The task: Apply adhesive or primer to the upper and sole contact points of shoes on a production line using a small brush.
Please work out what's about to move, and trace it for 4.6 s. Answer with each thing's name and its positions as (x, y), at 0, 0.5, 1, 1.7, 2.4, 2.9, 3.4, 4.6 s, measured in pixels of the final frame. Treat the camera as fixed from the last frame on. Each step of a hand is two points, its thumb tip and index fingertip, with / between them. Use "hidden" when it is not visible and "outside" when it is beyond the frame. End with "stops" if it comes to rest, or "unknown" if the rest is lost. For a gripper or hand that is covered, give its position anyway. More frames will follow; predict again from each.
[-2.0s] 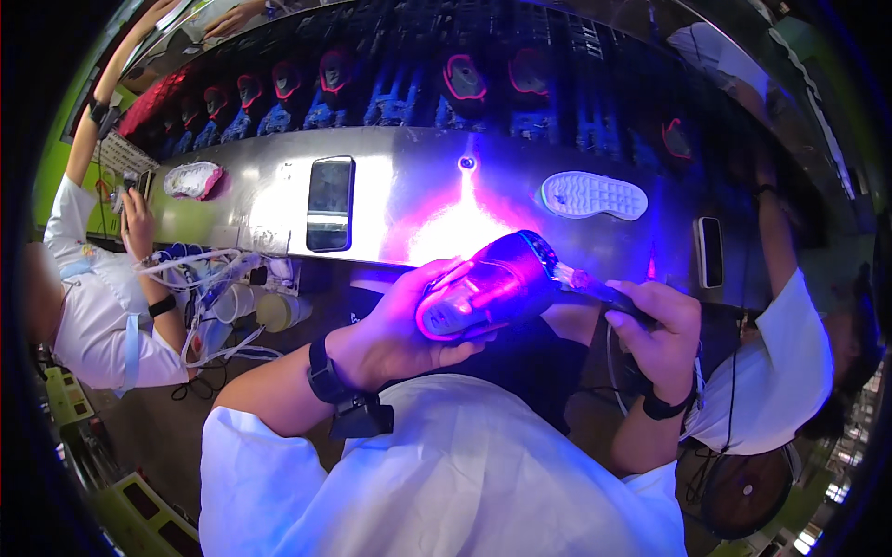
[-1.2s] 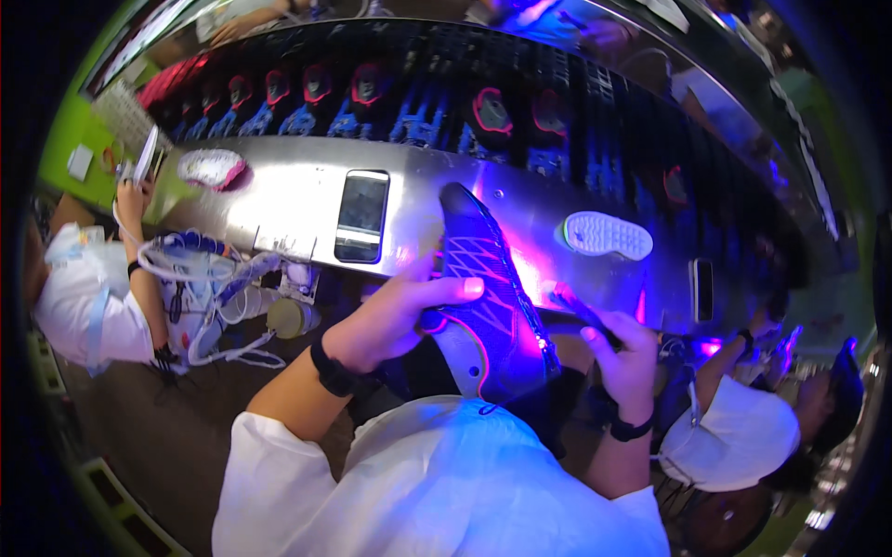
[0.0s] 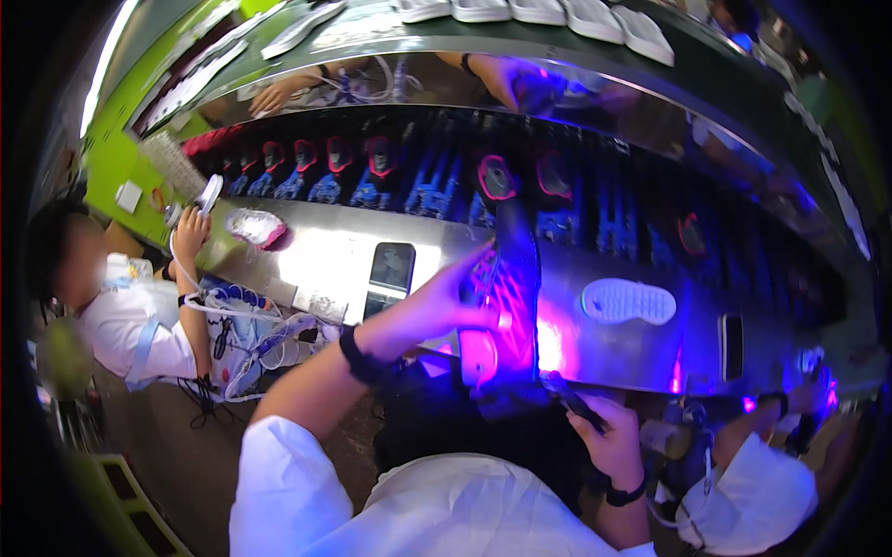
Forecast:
black shoe upper with red trim: (502, 306) (427, 165) (409, 154) stops
black shoe upper with red trim: (555, 174) (555, 174) (555, 174) (558, 249) (537, 340) (482, 366) (479, 363) (540, 370)
small black-handled glue brush: (576, 402) (650, 363) (648, 346) (657, 357) (645, 390) (552, 345) (543, 392) (590, 440)
left hand: (502, 319)/(500, 247) (448, 150)/(432, 147) (500, 188)/(485, 136) (539, 283)/(570, 225) (532, 368)/(552, 313) (485, 418)/(493, 384) (481, 416)/(491, 388) (552, 415)/(571, 357)
right hand: (574, 417)/(577, 399) (639, 391)/(652, 366) (636, 376)/(645, 353) (648, 378)/(653, 360) (635, 409)/(645, 389) (553, 364)/(559, 347) (541, 410)/(543, 393) (580, 456)/(576, 437)

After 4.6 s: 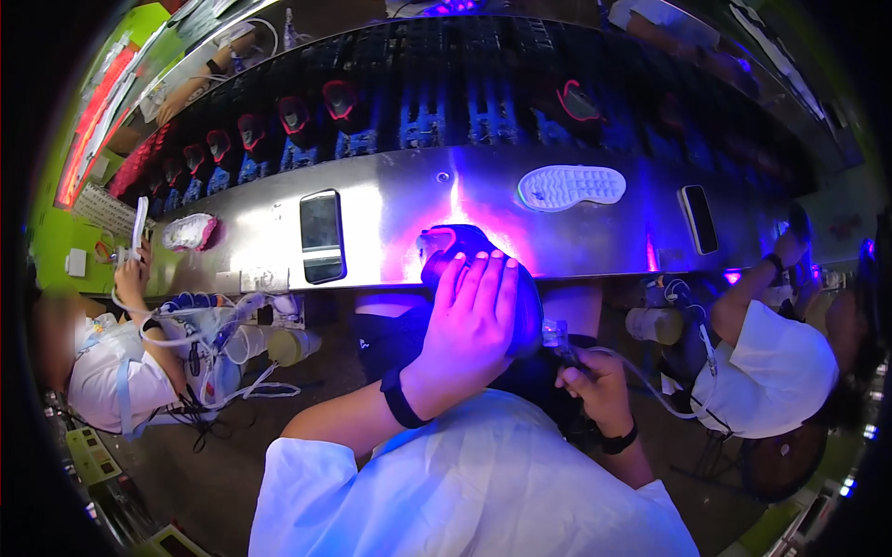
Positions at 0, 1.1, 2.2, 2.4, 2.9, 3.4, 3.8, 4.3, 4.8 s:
black shoe upper with red trim: (481, 285) (474, 206) (527, 276) (527, 277) (500, 287) (490, 296) (500, 296) (470, 331) (429, 326)
small black-handled glue brush: (569, 352) (561, 253) (600, 267) (582, 269) (563, 293) (570, 332) (591, 340) (581, 331) (519, 312)
left hand: (514, 333)/(512, 262) (449, 255)/(450, 175) (529, 334)/(530, 248) (532, 313)/(525, 253) (501, 314)/(494, 262) (498, 321)/(477, 260) (504, 290)/(495, 261) (442, 303)/(473, 313) (397, 311)/(442, 327)
right hand: (561, 372)/(553, 352) (549, 266)/(550, 248) (606, 290)/(601, 256) (577, 295)/(575, 267) (564, 316)/(561, 288) (571, 357)/(566, 337) (595, 362)/(594, 337) (588, 353)/(584, 321) (530, 333)/(519, 301)

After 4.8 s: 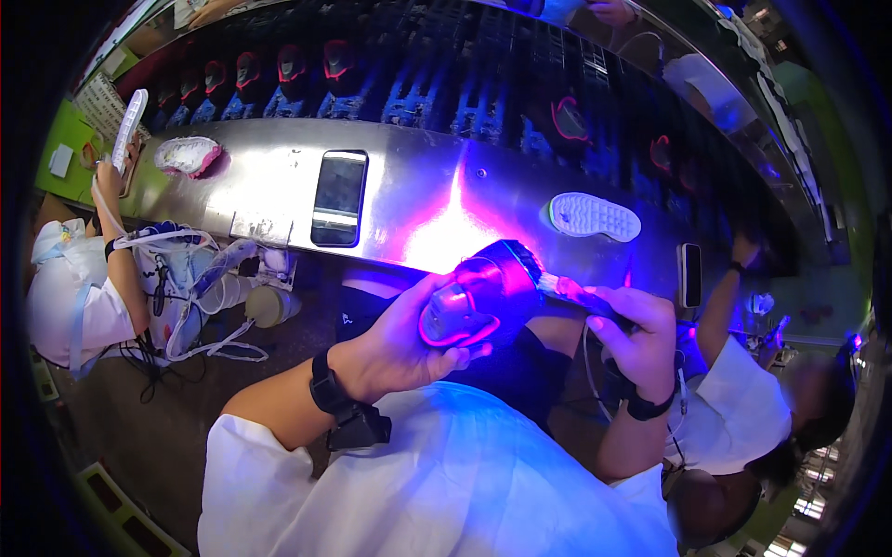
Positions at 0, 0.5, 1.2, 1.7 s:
black shoe upper with red trim: (481, 295) (484, 288) (711, 259) (667, 276)
small black-handled glue brush: (585, 298) (572, 318) (744, 253) (705, 282)
left hand: (444, 272)/(490, 300) (446, 262)/(512, 304) (719, 307)/(701, 219) (678, 331)/(655, 222)
right hand: (589, 322)/(589, 287) (562, 326)/(565, 299) (742, 275)/(749, 248) (702, 305)/(712, 276)

